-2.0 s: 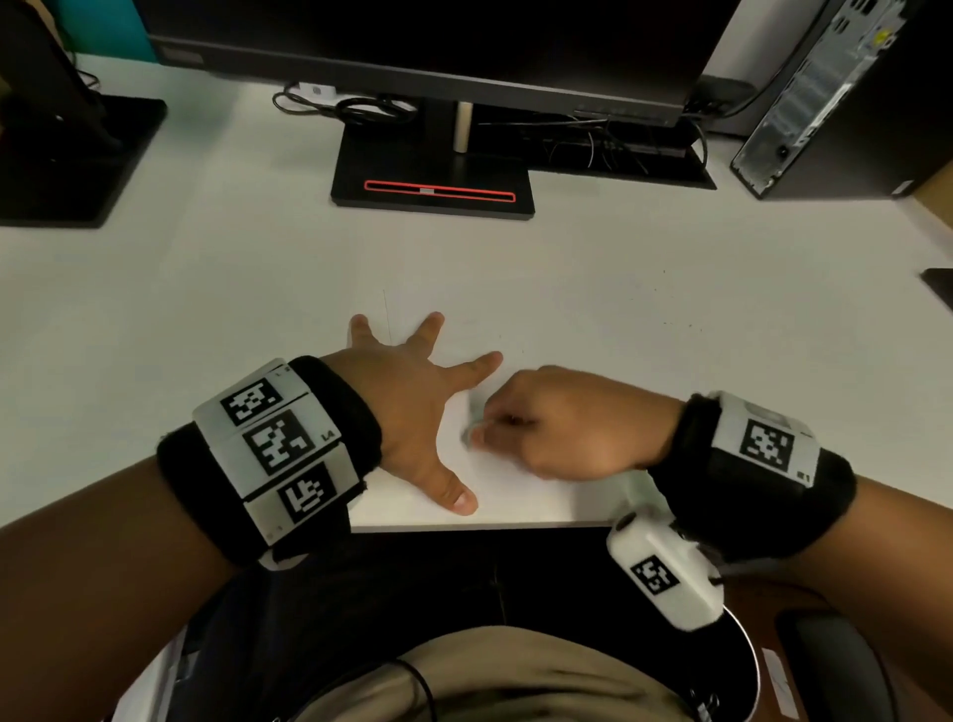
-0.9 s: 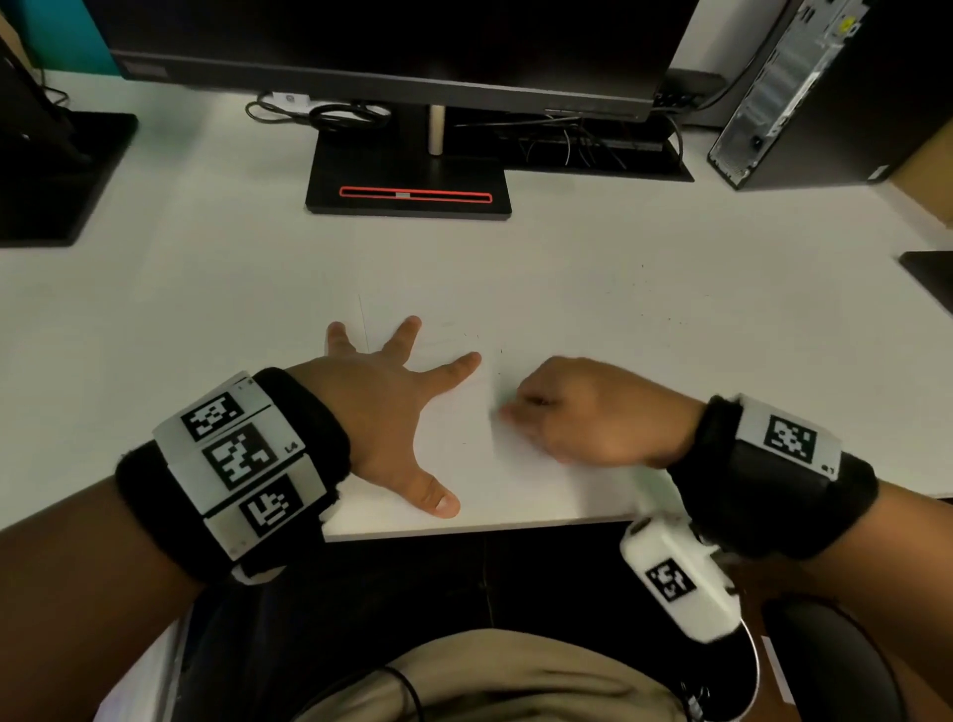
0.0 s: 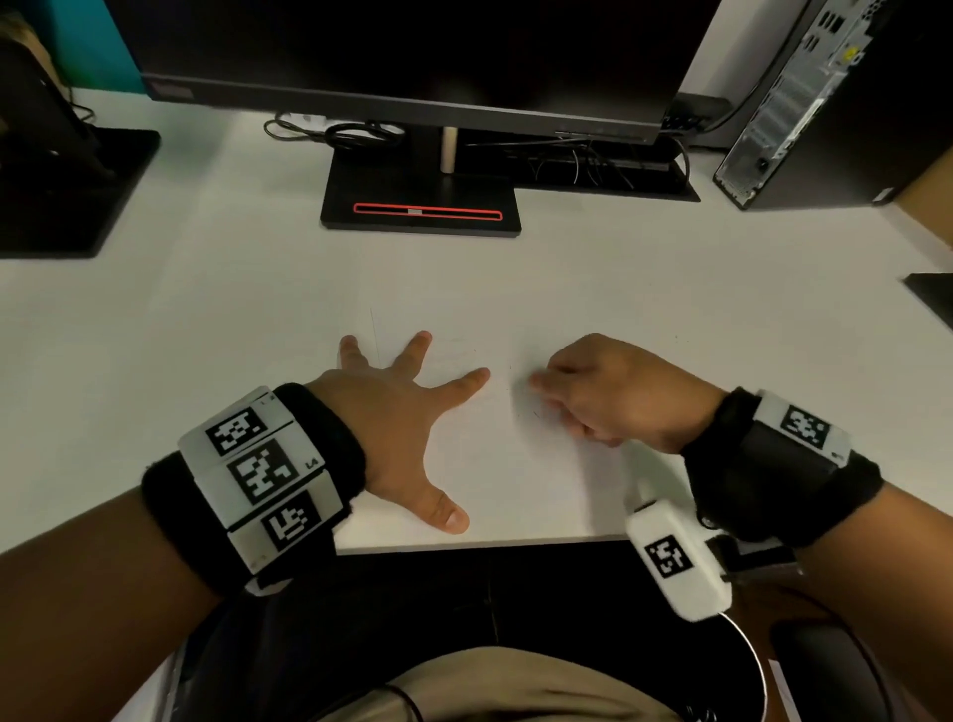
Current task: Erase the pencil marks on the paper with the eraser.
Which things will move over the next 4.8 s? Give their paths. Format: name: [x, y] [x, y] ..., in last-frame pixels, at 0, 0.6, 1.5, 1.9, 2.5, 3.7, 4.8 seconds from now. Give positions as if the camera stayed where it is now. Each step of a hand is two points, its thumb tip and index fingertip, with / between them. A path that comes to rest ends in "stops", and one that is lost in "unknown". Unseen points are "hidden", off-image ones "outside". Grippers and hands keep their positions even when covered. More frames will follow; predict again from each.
white sheet of paper: [484, 426] [484, 426] [523, 415] [494, 424] [494, 419] [495, 412] [487, 414]
small white eraser: [532, 383] [650, 350] [729, 308] [504, 345] [541, 295] [521, 316] [494, 399]
left hand: [463, 530]/[481, 372] [457, 539]/[479, 363] [452, 544]/[431, 356] [438, 559]/[409, 357] [438, 555]/[407, 355] [457, 497]/[441, 364] [444, 516]/[450, 349]
right hand: [535, 375]/[563, 413] [644, 352]/[641, 375] [720, 306]/[721, 325] [501, 340]/[489, 366] [537, 298]/[530, 314] [523, 316]/[531, 339] [497, 397]/[541, 423]

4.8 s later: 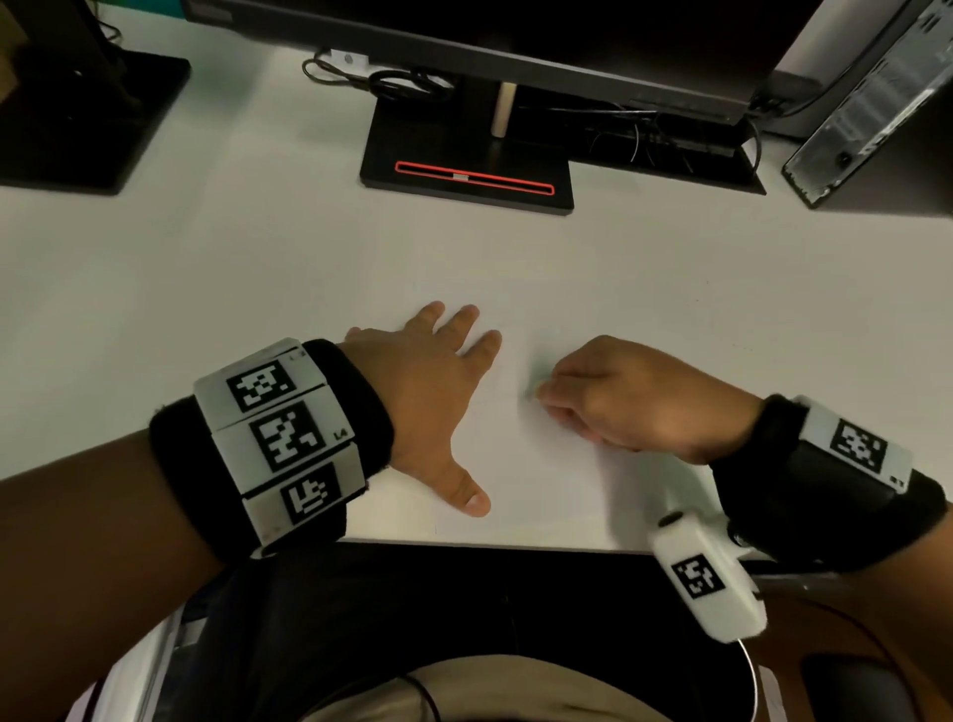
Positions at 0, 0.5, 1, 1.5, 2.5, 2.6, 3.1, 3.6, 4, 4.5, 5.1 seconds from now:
small white eraser: [538, 393] [517, 394] [484, 395] [480, 390] [553, 404] [508, 423] [498, 404] [559, 363] [542, 386] [567, 364] [519, 355]
right hand: [541, 391]/[586, 424] [525, 391]/[571, 429] [492, 390]/[533, 429] [488, 383]/[531, 421] [551, 403]/[602, 423] [518, 419]/[570, 438] [503, 401]/[560, 410] [558, 361]/[611, 368] [547, 382]/[602, 388] [562, 367]/[618, 374] [513, 350]/[568, 358]

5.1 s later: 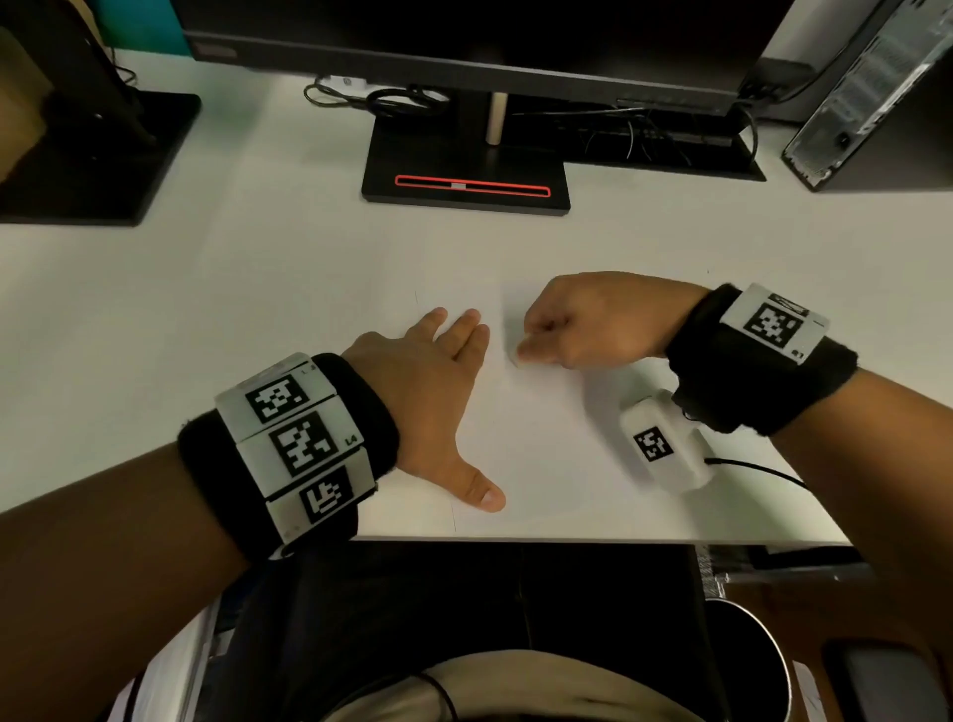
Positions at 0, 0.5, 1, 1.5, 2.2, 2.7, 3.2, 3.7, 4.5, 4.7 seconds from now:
small white eraser: [520, 354] [497, 394] [529, 331] [505, 361] [517, 335] [517, 317] [481, 344] [472, 346] [498, 294] [476, 325]
left hand: [500, 508]/[482, 326] [501, 506]/[480, 327] [498, 509]/[483, 328] [499, 510]/[469, 320] [477, 424]/[440, 331] [477, 423]/[434, 314] [476, 425]/[438, 317] [475, 424]/[437, 314] stops
right hand: [513, 350]/[567, 354] [505, 387]/[558, 385] [528, 328]/[580, 332] [510, 354]/[563, 354] [513, 339]/[562, 348] [514, 321]/[563, 324] [482, 344]/[533, 346] [472, 345]/[521, 351] [493, 290]/[539, 299] [478, 319]/[523, 328]

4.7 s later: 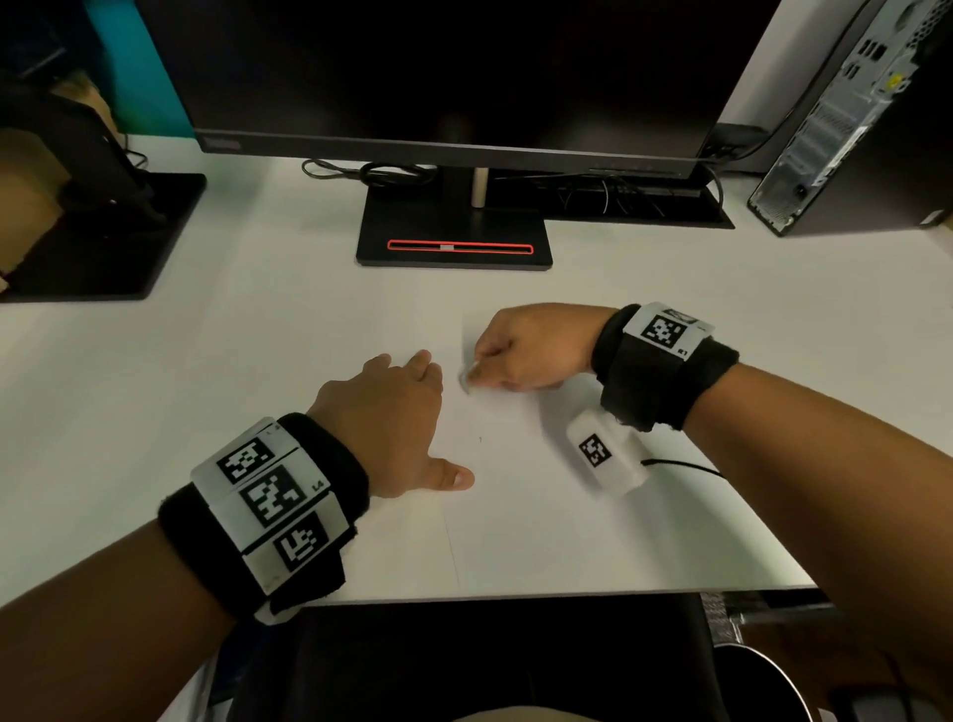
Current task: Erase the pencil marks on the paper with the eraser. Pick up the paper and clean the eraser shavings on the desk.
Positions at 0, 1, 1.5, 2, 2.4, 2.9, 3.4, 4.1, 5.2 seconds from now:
white sheet of paper: [539, 448] [539, 448] [539, 448] [549, 450] [563, 433] [616, 251] [657, 223] [675, 208] [221, 331]
small white eraser: [468, 381] [523, 356] [507, 397] [662, 385] [694, 345] [765, 226] [829, 173] [867, 169] [250, 335]
left hand: [472, 480]/[433, 366] [471, 479]/[433, 364] [472, 479]/[433, 361] [478, 432]/[424, 380] [470, 416]/[450, 338] [527, 247]/[538, 180] [515, 161]/[506, 43] [531, 117]/[506, 1] [18, 351]/[25, 320]
right hand: [469, 375]/[512, 382] [521, 350]/[562, 359] [511, 384]/[559, 388] [654, 380]/[682, 412] [689, 345]/[710, 381] [770, 233]/[740, 243] [829, 182]/[784, 198] [884, 169]/[836, 184] [247, 319]/[284, 342]

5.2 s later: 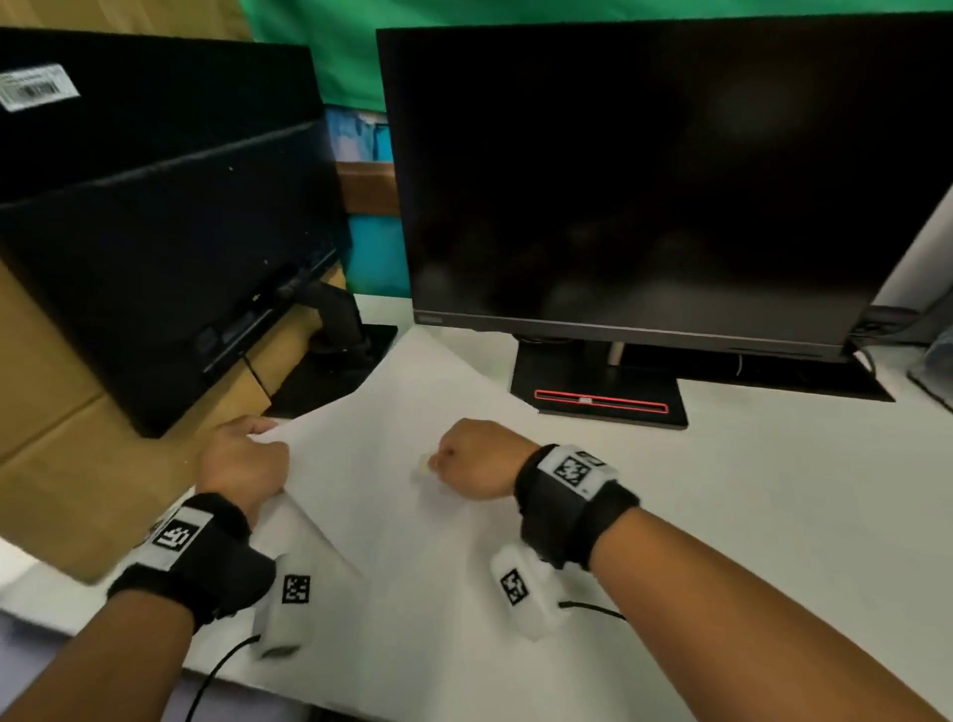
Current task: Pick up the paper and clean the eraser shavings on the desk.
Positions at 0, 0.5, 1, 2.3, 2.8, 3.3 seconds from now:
white sheet of paper: [399, 454] [390, 475] stops
small white eraser: [427, 464] [405, 473] stops
left hand: [279, 459]/[289, 437] [384, 454]/[370, 409] unknown
right hand: [431, 454]/[451, 473] [439, 426]/[471, 464] unknown

